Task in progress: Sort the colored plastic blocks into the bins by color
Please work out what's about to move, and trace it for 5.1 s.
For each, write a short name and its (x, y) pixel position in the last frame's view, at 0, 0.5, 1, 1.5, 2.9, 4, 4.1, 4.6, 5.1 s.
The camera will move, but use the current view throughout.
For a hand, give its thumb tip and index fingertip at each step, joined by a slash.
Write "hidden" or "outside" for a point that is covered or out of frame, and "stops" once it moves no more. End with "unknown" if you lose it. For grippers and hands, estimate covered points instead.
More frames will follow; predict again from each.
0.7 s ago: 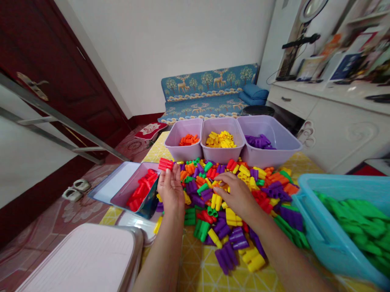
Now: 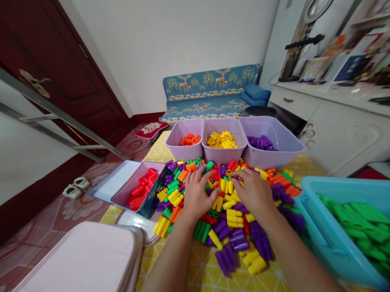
yellow plastic block: (227, 186) (215, 187) (225, 173) (225, 152) hidden hidden hidden hidden hidden
left hand: (218, 188)/(214, 172) (210, 189)/(215, 176) (205, 181)/(205, 182) (193, 177)/(198, 174) (206, 184)/(208, 177) (209, 183)/(208, 182) (209, 183)/(209, 181) (211, 185)/(215, 177) (207, 185)/(211, 172)
right hand: (234, 179)/(231, 178) (220, 192)/(212, 181) (225, 178)/(224, 173) (232, 172)/(233, 162) (256, 159)/(250, 154) (214, 188)/(213, 174) (215, 188)/(212, 175) (224, 185)/(216, 178) (216, 191)/(207, 179)

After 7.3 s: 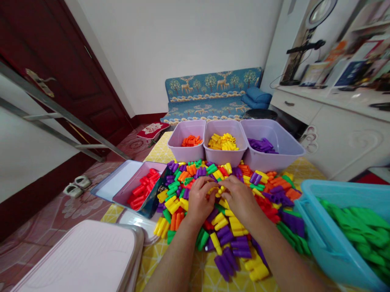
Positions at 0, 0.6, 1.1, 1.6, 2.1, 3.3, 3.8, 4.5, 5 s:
yellow plastic block: hidden hidden hidden hidden hidden (204, 184) (218, 188) hidden hidden
left hand: (215, 189)/(219, 186) (209, 182)/(207, 178) (201, 181)/(202, 177) (207, 184)/(206, 181) (209, 184)/(201, 168) (199, 180)/(203, 179) (207, 182)/(209, 182) (210, 182)/(214, 166) (211, 187)/(215, 174)
right hand: (224, 191)/(216, 187) (227, 193)/(222, 188) (231, 175)/(232, 162) (217, 185)/(215, 181) (225, 181)/(226, 172) (214, 196)/(211, 194) (218, 190)/(215, 182) (229, 181)/(228, 170) (221, 190)/(219, 175)

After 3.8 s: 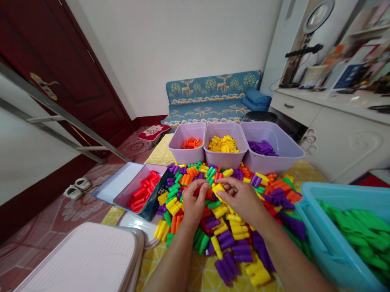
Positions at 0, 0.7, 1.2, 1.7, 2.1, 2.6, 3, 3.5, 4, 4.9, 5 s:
green plastic block: hidden hidden hidden (217, 185) (248, 166) hidden hidden hidden hidden hidden hidden
yellow plastic block: hidden hidden hidden hidden hidden hidden hidden (214, 187) (213, 184) (228, 143) (228, 147)
left hand: (207, 185)/(209, 185) (211, 184)/(214, 169) (211, 190)/(215, 177) (212, 192)/(216, 181) (211, 193)/(218, 182) (211, 195)/(221, 190) (208, 197)/(218, 191) (215, 191)/(217, 181) (207, 183)/(208, 177) (204, 180)/(207, 179) (199, 178)/(201, 173)
right hand: (218, 192)/(215, 185) (230, 183)/(229, 172) (222, 192)/(219, 177) (220, 190)/(216, 179) (247, 170)/(250, 163) (386, 177)/(360, 158) (230, 200)/(229, 183) (220, 194)/(215, 181) (219, 188)/(219, 181) (239, 172)/(243, 156) (235, 175)/(236, 163)

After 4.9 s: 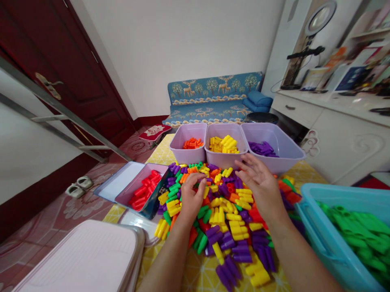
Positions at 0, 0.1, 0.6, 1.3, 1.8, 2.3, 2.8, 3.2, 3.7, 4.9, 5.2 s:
purple plastic block: hidden hidden hidden hidden (222, 187) (262, 148) hidden hidden hidden hidden hidden
small green plastic block: hidden hidden hidden (200, 245) (200, 245) (200, 245) (200, 245) (210, 217) (220, 191) hidden hidden
green plastic block: hidden hidden hidden hidden hidden hidden hidden hidden (205, 182) (216, 185) (330, 165)
left hand: (204, 179)/(208, 179) (200, 178)/(201, 173) (213, 189)/(212, 180) (212, 185)/(214, 184) (210, 188)/(213, 184) (208, 190)/(213, 184) (204, 185)/(206, 178) (205, 183)/(204, 178) (204, 183)/(204, 177) (208, 183)/(208, 179) (208, 184)/(208, 179)
right hand: (239, 172)/(243, 156) (236, 175)/(237, 164) (221, 197)/(216, 183) (222, 202)/(217, 191) (225, 191)/(219, 186) (257, 165)/(256, 158) (203, 217)/(197, 213) (184, 287)/(190, 276) (216, 194)/(215, 186) (218, 187)/(214, 181) (332, 172)/(319, 160)

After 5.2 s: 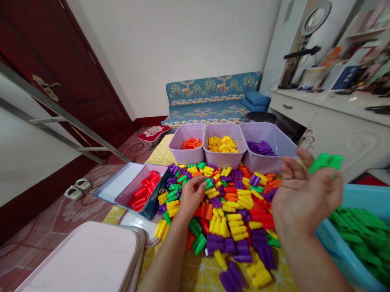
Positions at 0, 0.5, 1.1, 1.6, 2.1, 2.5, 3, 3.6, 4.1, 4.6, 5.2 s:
green plastic block: (209, 184) (209, 184) (215, 188) (284, 159) hidden hidden hidden hidden hidden hidden hidden
left hand: (208, 183)/(208, 179) (206, 183)/(208, 179) (213, 187)/(213, 184) (202, 180)/(205, 179) (202, 182)/(197, 170) (209, 189)/(206, 176) (215, 189)/(216, 180) (206, 183)/(207, 176) (209, 187)/(210, 180) (212, 192)/(209, 177) (210, 188)/(210, 175)
right hand: (328, 170)/(316, 158) (280, 167)/(269, 159) (216, 191)/(212, 185) (276, 165)/(278, 162) (293, 168)/(284, 158) (220, 195)/(220, 176) (219, 190)/(215, 179) (223, 193)/(218, 189) (243, 170)/(241, 167) (231, 194)/(221, 178) (228, 198)/(218, 178)

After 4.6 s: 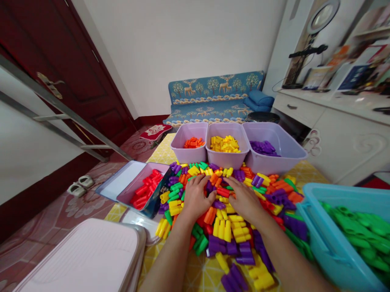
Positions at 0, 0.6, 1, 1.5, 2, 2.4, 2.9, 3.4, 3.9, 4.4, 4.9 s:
orange plastic block: (214, 179) (216, 181) (215, 190) hidden hidden hidden hidden hidden hidden hidden hidden
purple plastic block: hidden hidden hidden (209, 180) (224, 176) hidden hidden hidden hidden hidden hidden
yellow plastic block: hidden hidden hidden hidden hidden hidden hidden (218, 182) (217, 188) (220, 192) (230, 156)
left hand: (214, 192)/(211, 177) (212, 188)/(212, 175) (210, 184)/(208, 172) (208, 182)/(205, 174) (207, 180)/(210, 178) (213, 185)/(215, 183) (210, 187)/(213, 185) (214, 185)/(210, 172) (210, 182)/(211, 175) (209, 181)/(211, 180) (209, 181)/(210, 182)
right hand: (233, 194)/(223, 178) (230, 198)/(220, 178) (224, 197)/(215, 190) (212, 200)/(204, 187) (230, 182)/(229, 177) (235, 181)/(233, 174) (248, 203)/(237, 186) (221, 195)/(216, 177) (220, 190)/(216, 182) (221, 190)/(218, 183) (239, 174)/(240, 159)

